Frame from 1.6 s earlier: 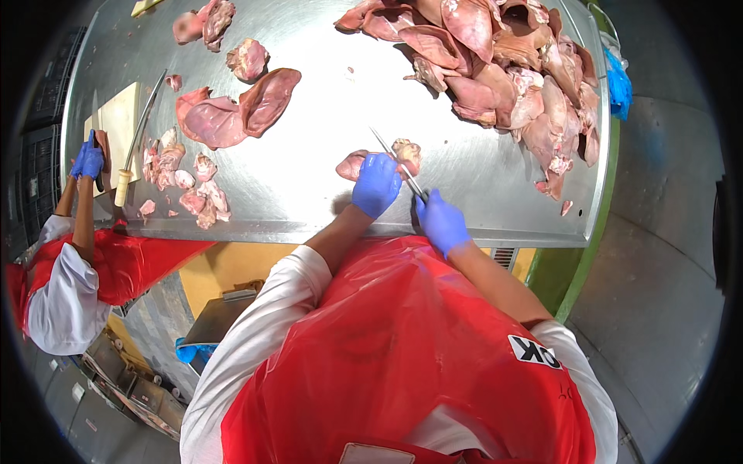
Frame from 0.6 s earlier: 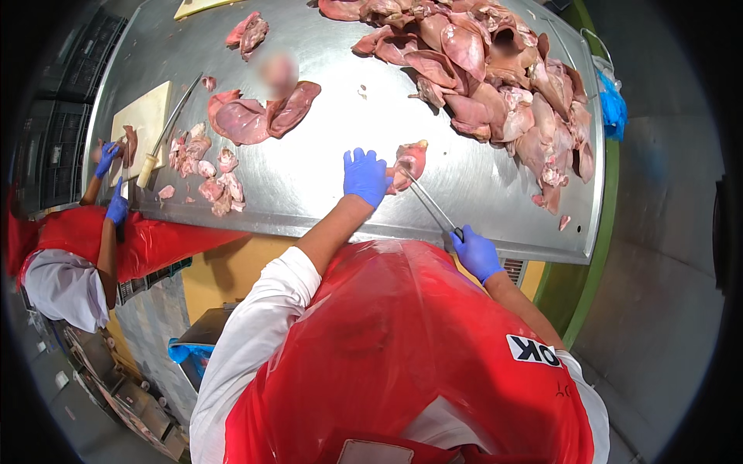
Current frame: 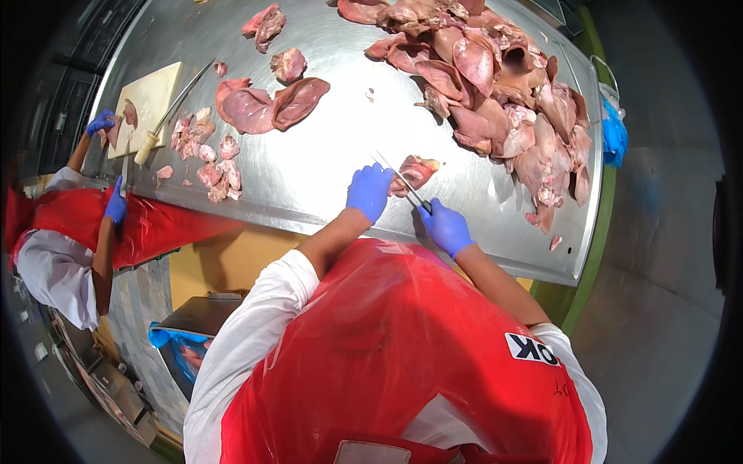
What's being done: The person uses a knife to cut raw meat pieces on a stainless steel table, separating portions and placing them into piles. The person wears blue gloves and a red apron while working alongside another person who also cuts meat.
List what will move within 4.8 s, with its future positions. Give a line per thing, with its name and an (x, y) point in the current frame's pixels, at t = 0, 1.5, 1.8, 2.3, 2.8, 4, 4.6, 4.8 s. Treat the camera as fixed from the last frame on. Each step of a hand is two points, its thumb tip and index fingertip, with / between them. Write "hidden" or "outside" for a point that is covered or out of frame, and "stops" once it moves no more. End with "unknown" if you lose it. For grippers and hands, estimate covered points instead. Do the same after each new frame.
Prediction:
black-handled knife: (409, 187) (423, 217) (437, 234) (414, 217) (387, 205) (418, 217) (451, 209) (454, 227)
small raw pig ear: (391, 182) (376, 198) (340, 184) (358, 201) (348, 214) (266, 34) (255, 60) (255, 60)
raw meat chunk: hidden (420, 182) (379, 185) (412, 196) (412, 196) (282, 34) (282, 25) (282, 25)
left hand: (388, 188)/(387, 180) (367, 206)/(369, 202) (330, 193)/(328, 188) (353, 200)/(345, 198) (346, 215)/(337, 211) (272, 38)/(263, 45) (372, 61)/(360, 41) (390, 60)/(376, 53)
right hand: (420, 210)/(431, 211) (442, 240)/(452, 238) (457, 259)/(466, 259) (436, 240)/(442, 240) (410, 226)/(419, 224) (436, 244)/(443, 245) (460, 237)/(468, 244) (459, 256)/(465, 262)

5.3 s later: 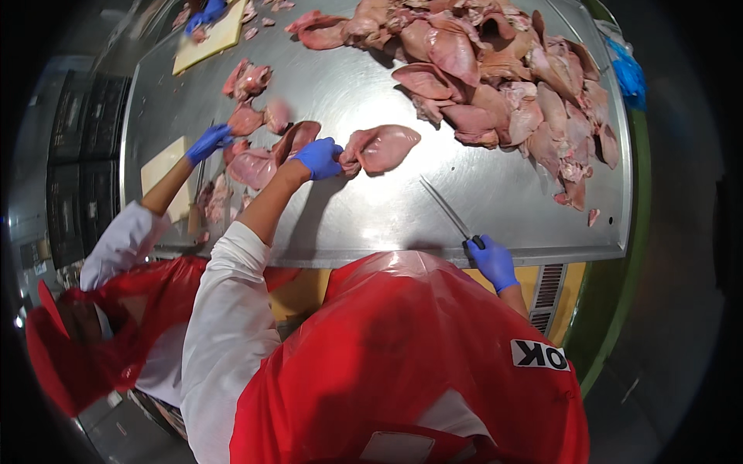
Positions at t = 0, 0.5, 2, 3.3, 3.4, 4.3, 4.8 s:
black-handled knife: (454, 216) (463, 209) (422, 181) (421, 194) (413, 185) (408, 188) (450, 221)
raw pig ear: (381, 148) (375, 184) (389, 182) (384, 181) (384, 181) (375, 198) (329, 182)
left hand: (340, 167)/(339, 160) (375, 175)/(359, 160) (402, 187)/(401, 176) (391, 193)/(388, 186) (392, 194)/(390, 186) (387, 217)/(387, 210) (319, 187)/(313, 184)
right hand: (469, 242)/(479, 247) (474, 235)/(484, 239) (448, 204)/(461, 200) (445, 216)/(455, 212) (435, 209)/(446, 205) (430, 210)/(442, 208) (473, 244)/(483, 243)

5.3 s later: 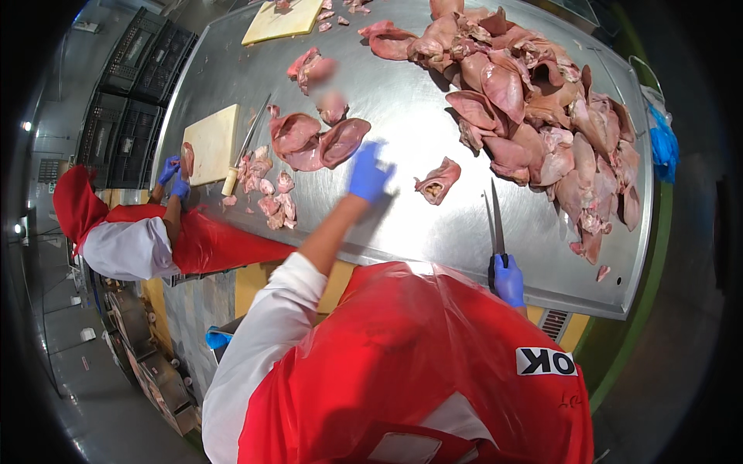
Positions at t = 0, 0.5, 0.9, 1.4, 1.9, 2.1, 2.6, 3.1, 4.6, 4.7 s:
black-handled knife: (498, 229) (514, 239) (512, 251) (518, 258) (496, 223) (478, 228) (466, 220) (466, 220) (431, 193) (429, 190)
raw pig ear: (390, 42) (390, 42) (390, 42) (384, 38) (411, 154) (421, 181) (421, 198) (415, 194) stops
raw meat chunk: (438, 181) (378, 93) (332, 71) (330, 77) stops
left hand: (397, 168)/(384, 147) (383, 109)/(377, 95) (339, 70)/(333, 67) (372, 37)/(368, 40) (401, 143)/(405, 138) (420, 182)/(422, 173) (435, 205)/(435, 197) (434, 206)/(434, 196) (432, 200)/(431, 193) (431, 201)/(430, 194)
right hand: (497, 256)/(500, 263) (505, 266)/(505, 272) (502, 279)/(502, 284) (507, 286)/(509, 292) (495, 253)/(500, 260) (484, 259)/(490, 265) (477, 254)/(487, 258) (485, 254)/(497, 256) (446, 219)/(457, 221) (444, 217)/(455, 219)

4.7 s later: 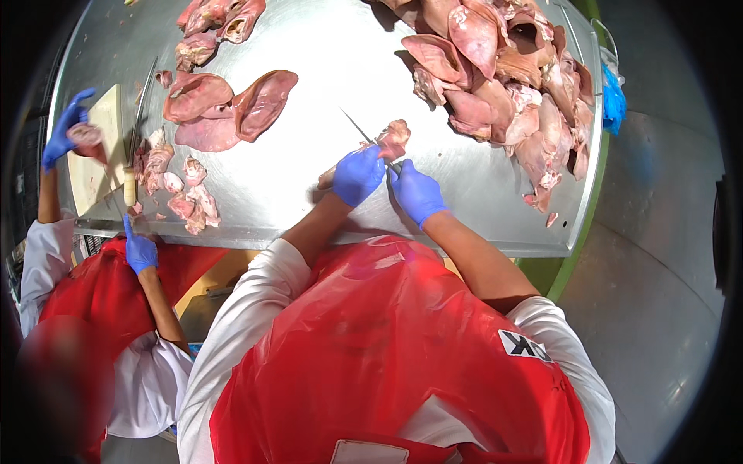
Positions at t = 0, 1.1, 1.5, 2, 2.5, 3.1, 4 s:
black-handled knife: (375, 145) (421, 189) (383, 149) (422, 176) (448, 187) (461, 170) (481, 167)
raw pig ear: (366, 160) (353, 147) (360, 182) (182, 90) (193, 106) stops
raw pig ear: (435, 57) (435, 57) (435, 57) (435, 57) (435, 57) (435, 57) (351, 124)
raw meat chunk: hidden (367, 105) (372, 111) (372, 111) (373, 94) (325, 70) (250, 42)
left hand: (380, 160)/(379, 153) (358, 145)/(354, 138) (369, 187)/(372, 177) (149, 90)/(152, 89) (365, 98)/(335, 93) (294, 32)/(262, 25) (311, 123)/(313, 121)
right hand: (397, 178)/(408, 177) (440, 219)/(451, 217) (408, 174)/(420, 171) (436, 209)/(442, 207) (451, 220)/(453, 222) (461, 199)/(457, 204) (471, 197)/(466, 202)

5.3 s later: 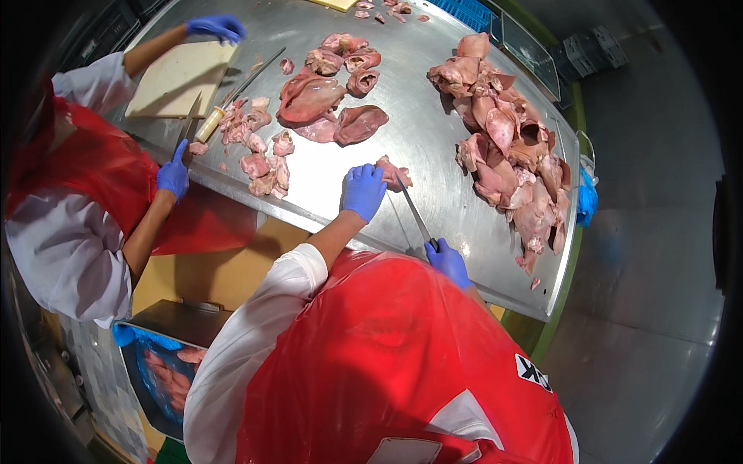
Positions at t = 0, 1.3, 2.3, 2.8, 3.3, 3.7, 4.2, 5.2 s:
black-handled knife: (417, 215) (386, 191) (428, 212) (409, 191) (402, 203) (380, 193) (421, 221) (377, 194)
raw pig ear: (383, 180) (376, 182) (377, 182) (380, 182) (383, 207) (382, 208) (359, 200) (364, 201)
left hand: (383, 185)/(379, 172) (372, 191)/(367, 184) (376, 183)/(362, 177) (379, 190)/(376, 184) (374, 207)/(376, 200) (375, 208)/(374, 202) (349, 199)/(349, 192) (368, 203)/(356, 196)
right hand: (427, 245)/(436, 250) (407, 214)/(416, 212) (439, 239)/(446, 244) (417, 212)/(426, 213) (420, 220)/(430, 223) (407, 203)/(417, 201) (445, 241)/(455, 242) (400, 209)/(412, 207)

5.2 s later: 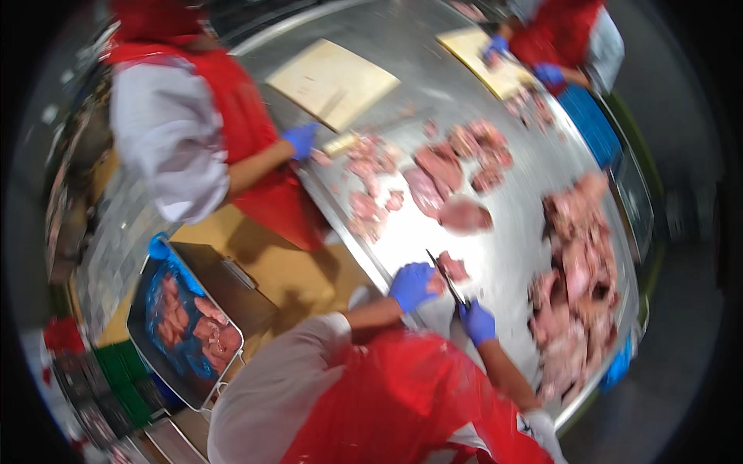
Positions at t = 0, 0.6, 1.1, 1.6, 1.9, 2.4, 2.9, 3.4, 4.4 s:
black-handled knife: (448, 282) (437, 261) (448, 278) (463, 304) (464, 322) (502, 336) (497, 333) (512, 313) (500, 321)
raw pig ear: (434, 283) (436, 281) (438, 284) (426, 267) (413, 276) (421, 191) stops
raw meat chunk: (453, 268) (453, 268) (453, 268) (453, 268) (453, 268) (453, 268) (494, 184) (493, 169) (491, 139)
left hand: (437, 287)/(431, 276) (437, 280)/(431, 269) (432, 278)/(431, 269) (415, 253)/(413, 249) (406, 256)/(404, 260) (445, 253)/(446, 229) (497, 198)/(494, 193) (487, 185)/(494, 163) (447, 243)/(455, 228)
right hand: (460, 305)/(471, 308) (452, 286)/(461, 289) (460, 301)/(469, 304) (471, 330)/(480, 332) (474, 345)/(481, 348) (492, 359)/(491, 366) (485, 355)/(484, 363) (500, 338)/(497, 343) (488, 346)/(497, 347)

